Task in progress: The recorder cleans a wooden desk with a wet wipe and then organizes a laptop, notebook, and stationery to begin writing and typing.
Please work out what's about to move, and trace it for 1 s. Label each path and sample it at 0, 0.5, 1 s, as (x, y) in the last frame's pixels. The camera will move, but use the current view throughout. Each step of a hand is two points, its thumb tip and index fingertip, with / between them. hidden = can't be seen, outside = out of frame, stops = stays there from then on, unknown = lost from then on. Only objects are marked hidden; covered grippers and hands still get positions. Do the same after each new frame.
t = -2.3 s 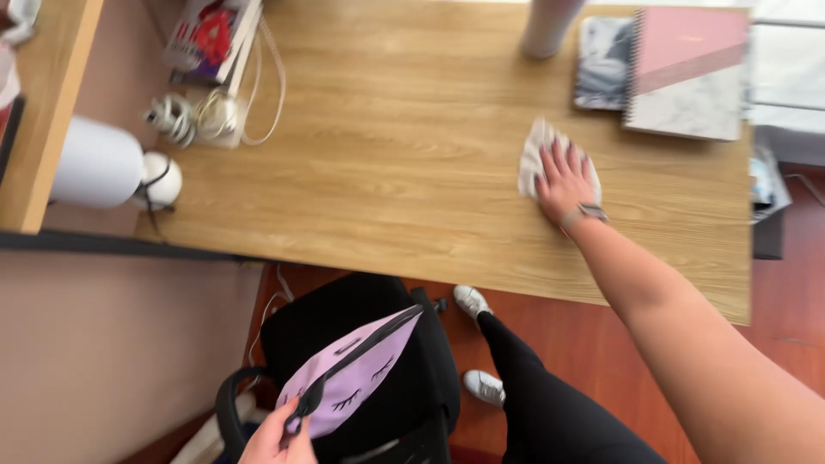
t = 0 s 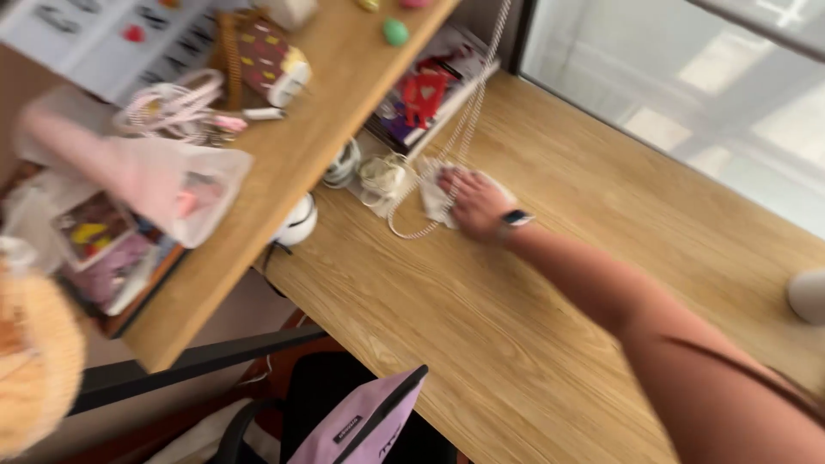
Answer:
white wet wipe: (446, 193) (473, 285) (335, 255)
right hand: (459, 194)/(449, 167) (486, 289)/(476, 255) (342, 276)/(330, 241)

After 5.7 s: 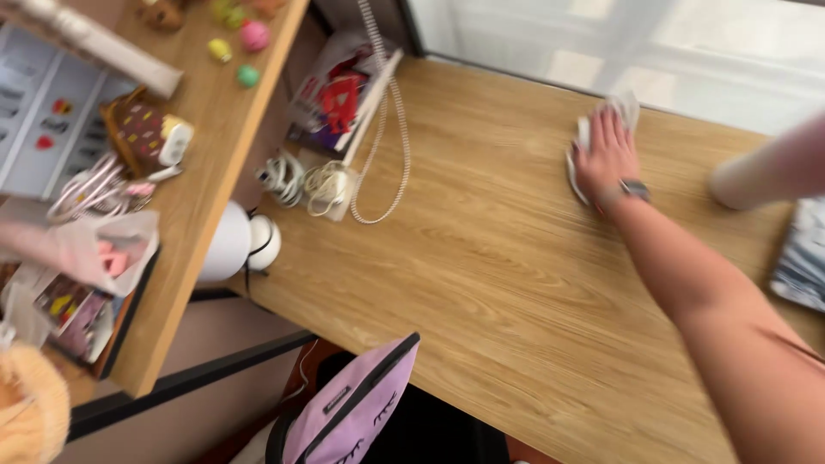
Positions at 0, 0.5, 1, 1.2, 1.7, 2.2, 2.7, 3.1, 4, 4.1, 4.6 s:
white wet wipe: (601, 139) (354, 272) (503, 387) (648, 426) outside outside stops
purple pencil pouch with eyelashes: hidden hidden (354, 451) outside (608, 398) (603, 211) (512, 126) (494, 117) (483, 108) (486, 109) (472, 94)
right hand: (572, 143)/(595, 108) (348, 299)/(339, 266) (513, 437)/(490, 399) outside/(638, 434) outside outside outside (809, 455)/(811, 418) outside/(812, 426) outside/(818, 430) outside

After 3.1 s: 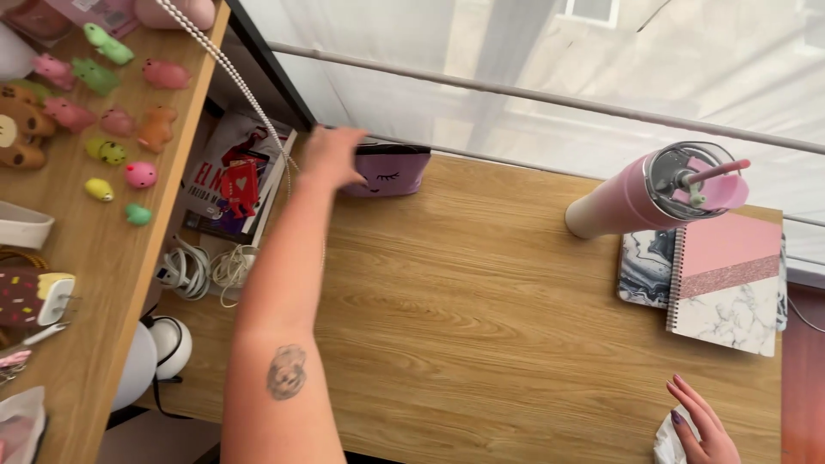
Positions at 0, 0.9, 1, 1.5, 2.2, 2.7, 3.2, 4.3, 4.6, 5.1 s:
purple pencil pouch with eyelashes: (382, 170) (371, 161) (373, 162) (366, 149) stops
pink and marble spiral notebook: (726, 281) (726, 281) (726, 281) (726, 281) (726, 281) (752, 300) (560, 358) (346, 273) (316, 266) (341, 255)
left hand: (362, 182)/(365, 133) (369, 144)/(374, 144) (368, 140)/(373, 138) (590, 250)/(556, 171) (640, 191)/(589, 138) (640, 329)/(634, 317) (508, 442)/(513, 391) (313, 310)/(313, 306) (283, 307)/(282, 309) (351, 269)/(332, 271)
right hand: (674, 416)/(670, 385) (675, 428)/(670, 396) (678, 429)/(674, 398) (697, 440)/(696, 409) (762, 358)/(754, 356) (758, 350)/(752, 335) (581, 397)/(573, 375) (509, 350)/(501, 333) (528, 346)/(519, 330) (678, 334)/(677, 319)

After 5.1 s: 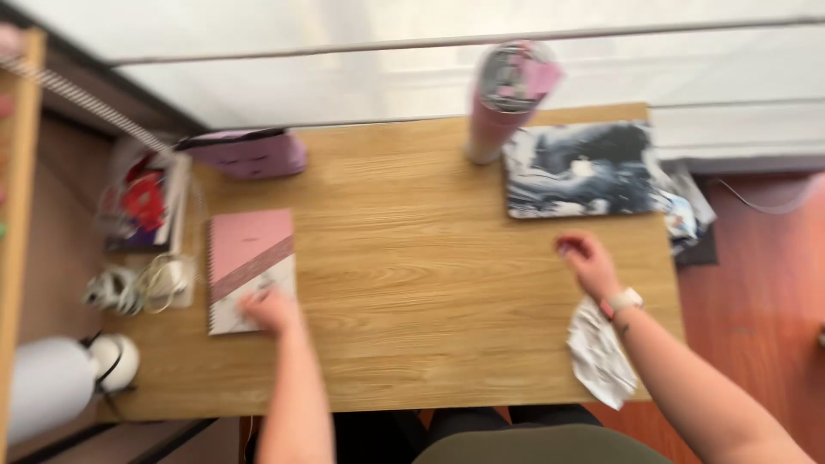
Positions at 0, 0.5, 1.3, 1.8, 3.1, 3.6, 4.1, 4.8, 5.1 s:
laptop with dark marbled case: (581, 169) (561, 167) (456, 243) (387, 259) (395, 259) (387, 252) (391, 244) (396, 252) (400, 253)
left hand: (272, 280)/(255, 287) (513, 194)/(478, 181) (394, 293)/(375, 269) (333, 297)/(317, 272) (364, 255)/(354, 252) (407, 292)/(398, 288) (417, 277)/(417, 281) (412, 296)/(413, 293) (384, 294)/(411, 304)
right hand: (564, 250)/(561, 237) (630, 188)/(641, 177) (528, 265)/(532, 244) (451, 286)/(460, 260) (427, 272)/(434, 276) (398, 211)/(394, 202) (391, 208)/(389, 197) (396, 301)/(379, 273) (395, 304)/(370, 286)

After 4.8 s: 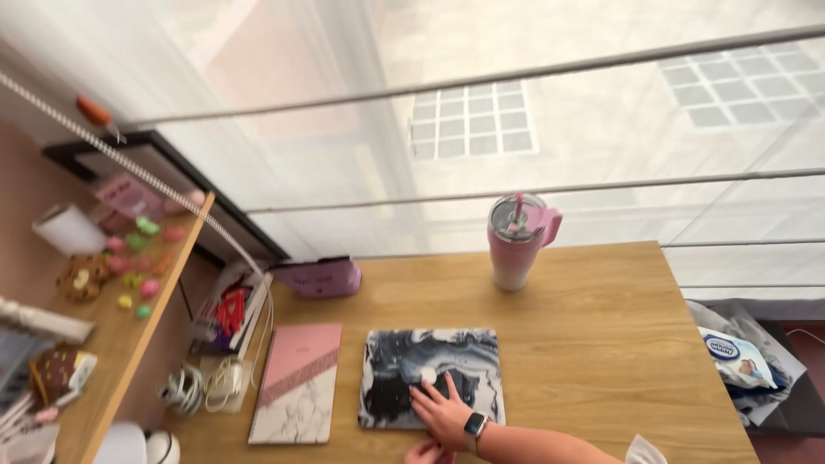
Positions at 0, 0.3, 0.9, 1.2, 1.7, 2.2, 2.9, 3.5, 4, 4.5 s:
white wet wipe: (644, 452) (644, 452) (644, 452) (644, 452) (644, 452) (644, 452) (644, 452) (644, 452) outside outside
laptop with dark marbled case: (429, 378) (433, 379) (423, 388) (424, 377) (418, 355) (421, 354) (415, 348) stops
left hand: (448, 428)/(449, 425) (418, 423)/(446, 438) (415, 425)/(438, 444) (418, 428)/(438, 448) (415, 430)/(434, 450) (415, 429)/(434, 448) (420, 461)/outside outside outside outside
right hand: (428, 432)/(414, 398) (426, 435)/(403, 411) (423, 404)/(389, 386) (418, 310)/(396, 311) (437, 291)/(421, 269) (481, 364)/(480, 340) (474, 377)/(478, 340) outside outside (637, 432)/(664, 402)

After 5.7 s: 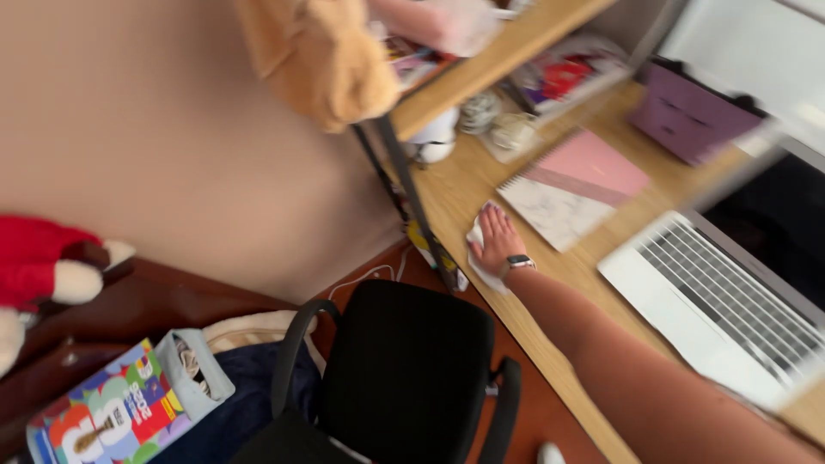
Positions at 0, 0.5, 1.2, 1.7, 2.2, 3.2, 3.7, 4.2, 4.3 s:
white wet wipe: (485, 251) (485, 261) outside outside outside hidden hidden hidden hidden
right hand: (471, 245)/(484, 210) (472, 263)/(483, 227) outside outside outside unknown

